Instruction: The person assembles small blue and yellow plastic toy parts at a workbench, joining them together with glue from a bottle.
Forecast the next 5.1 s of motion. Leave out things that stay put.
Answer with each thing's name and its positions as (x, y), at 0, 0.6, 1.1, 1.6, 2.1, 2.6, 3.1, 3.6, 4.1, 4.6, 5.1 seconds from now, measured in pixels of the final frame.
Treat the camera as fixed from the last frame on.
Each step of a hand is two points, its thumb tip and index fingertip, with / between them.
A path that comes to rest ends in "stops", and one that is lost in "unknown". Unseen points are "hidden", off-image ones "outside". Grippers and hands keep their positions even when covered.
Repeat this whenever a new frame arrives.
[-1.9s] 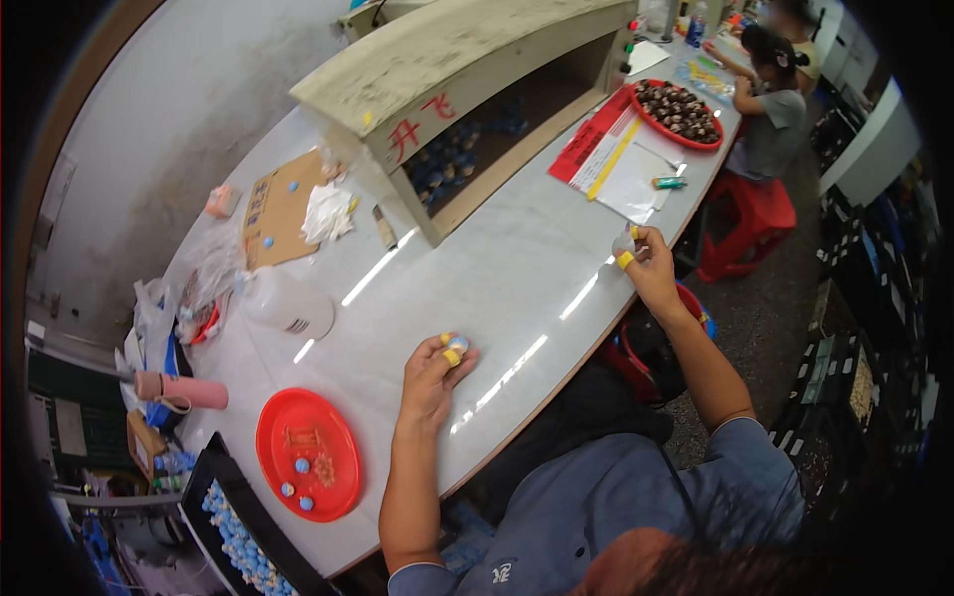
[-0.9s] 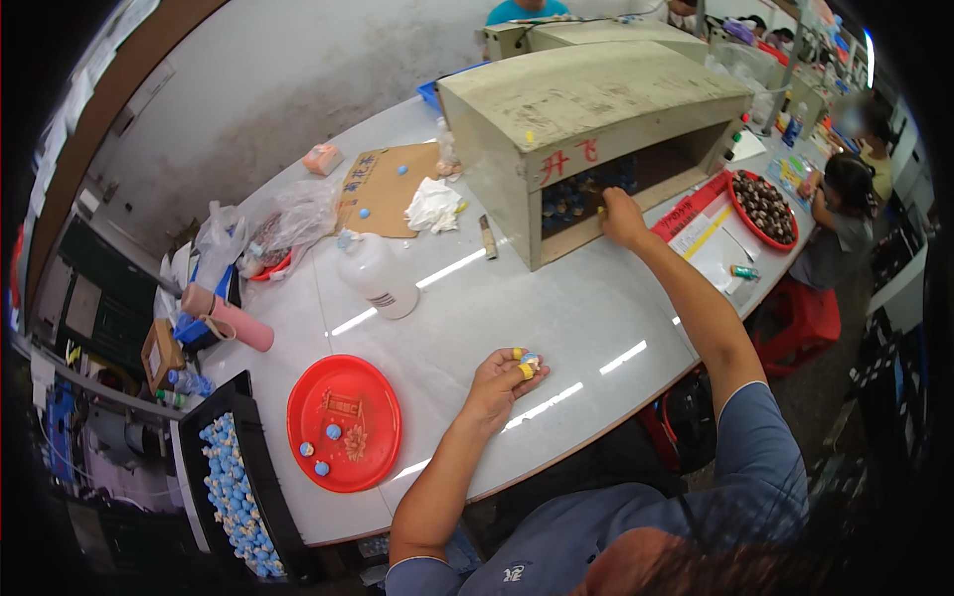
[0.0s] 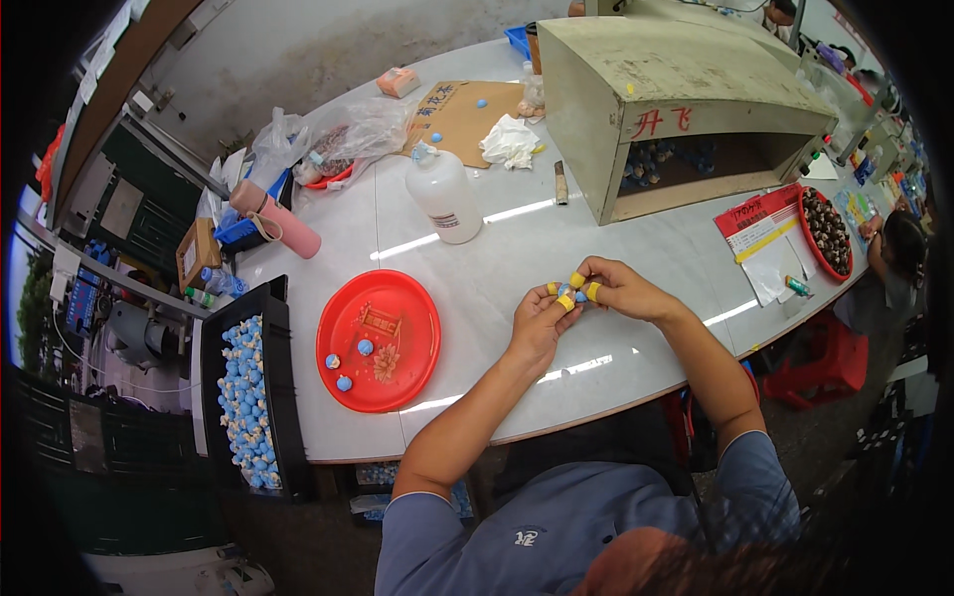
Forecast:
left hand: (567, 293)/(562, 286) (559, 287)/(562, 283) (566, 291)/(572, 286) (569, 293)/(572, 287) (570, 294)/(572, 288) (564, 287)/(574, 292) (561, 287)/(567, 298) (572, 289)/(575, 300) (573, 290)/(575, 302) (553, 277)/(555, 282) (563, 289)/(566, 287)
right hand: (588, 292)/(580, 286) (587, 291)/(582, 273) (590, 293)/(579, 279) (590, 293)/(583, 281) (593, 297)/(585, 285) (578, 294)/(584, 293) (574, 283)/(582, 298) (582, 286)/(592, 300) (581, 285)/(593, 301) (579, 280)/(578, 283) (580, 288)/(574, 282)

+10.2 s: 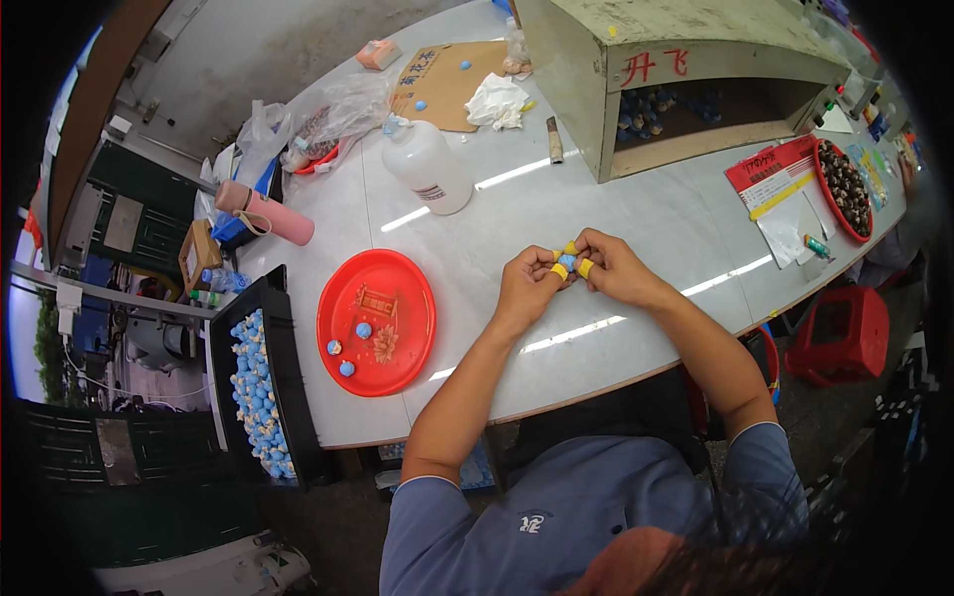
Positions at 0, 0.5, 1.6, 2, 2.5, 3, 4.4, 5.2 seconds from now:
blue and white toy head: (568, 264) (567, 262) (567, 263) (566, 257) (563, 256) hidden (360, 319) (360, 319)
small blue toy cap piece: (568, 261) (567, 259) (567, 260) (566, 256) (563, 254) hidden (360, 319) (360, 319)
blue and white toy head: hidden hidden hidden hidden hidden hidden (595, 260) (579, 284)
left hand: (562, 267)/(563, 259) (559, 264)/(560, 255) (555, 251)/(561, 252) (557, 259)/(559, 254) (560, 260)/(557, 255) (452, 269)/(443, 264) (593, 260)/(599, 252) (576, 283)/(580, 271)
right hand: (582, 264)/(572, 256) (580, 260)/(572, 252) (577, 257)/(570, 250) (582, 257)/(572, 250) (577, 259)/(571, 252) (606, 216)/(600, 201) (605, 269)/(611, 247) (806, 257)/(818, 260)

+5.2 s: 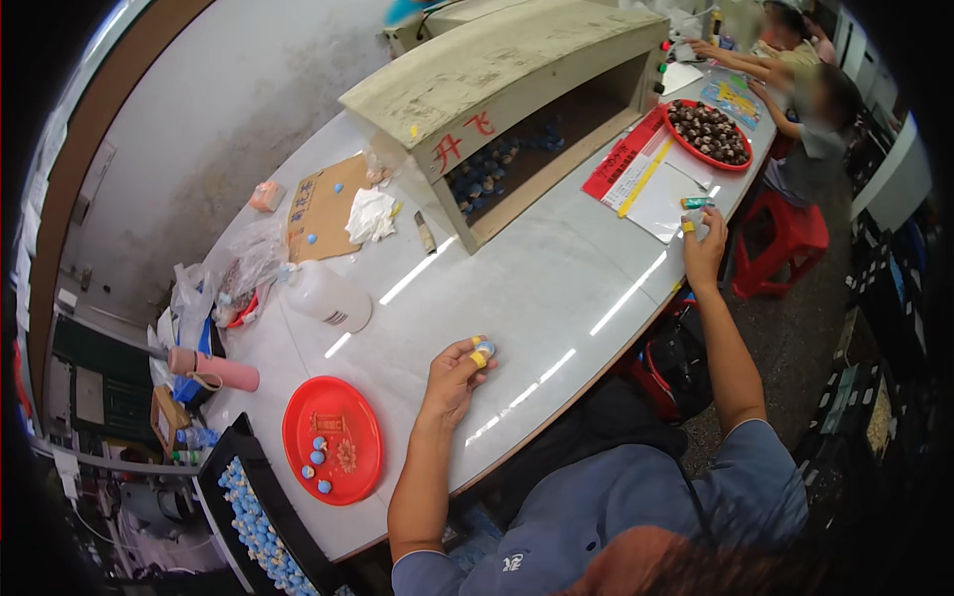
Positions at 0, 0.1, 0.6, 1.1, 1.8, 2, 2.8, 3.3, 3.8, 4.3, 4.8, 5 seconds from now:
small clear glue bottle: (696, 223) (665, 228) (531, 334) (527, 350) (522, 360) (523, 362) (521, 362) (521, 362) (528, 362) (562, 312) (702, 239) (705, 222)
right hand: (690, 219)/(703, 213) (654, 226)/(664, 219) (520, 342)/(516, 323) (516, 355)/(515, 338) (514, 361)/(515, 350) (514, 362)/(515, 350) (512, 362)/(513, 349) (511, 364)/(511, 349) (515, 363)/(516, 349) (557, 319)/(562, 295) (693, 239)/(702, 230) (701, 225)/(711, 216)

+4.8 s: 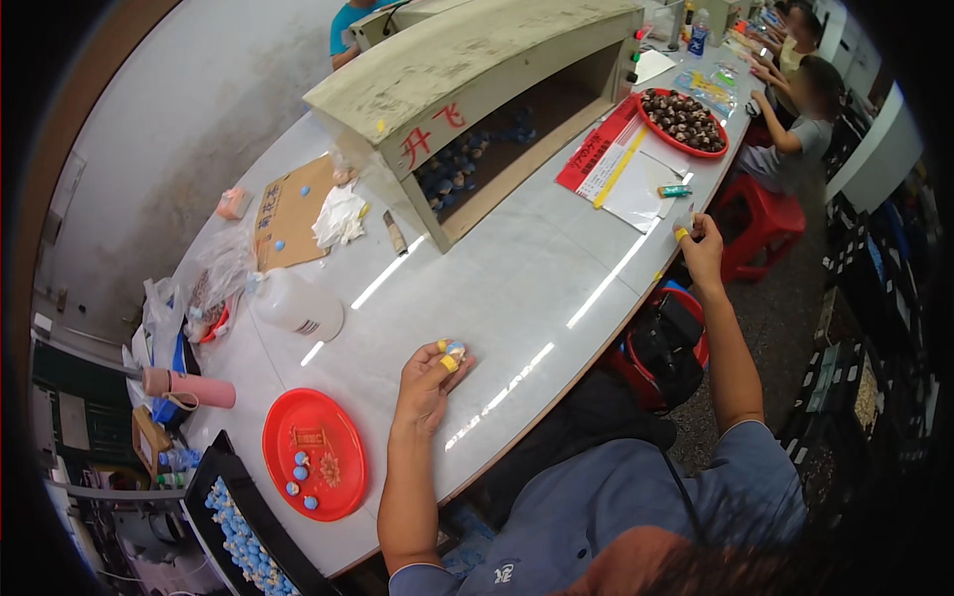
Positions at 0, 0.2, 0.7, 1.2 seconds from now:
small clear glue bottle: (686, 226) (688, 210) (672, 206) (672, 206)
right hand: (677, 227)/(686, 218) (684, 213)/(694, 203) (621, 198)/(625, 185) (498, 181)/(500, 171)

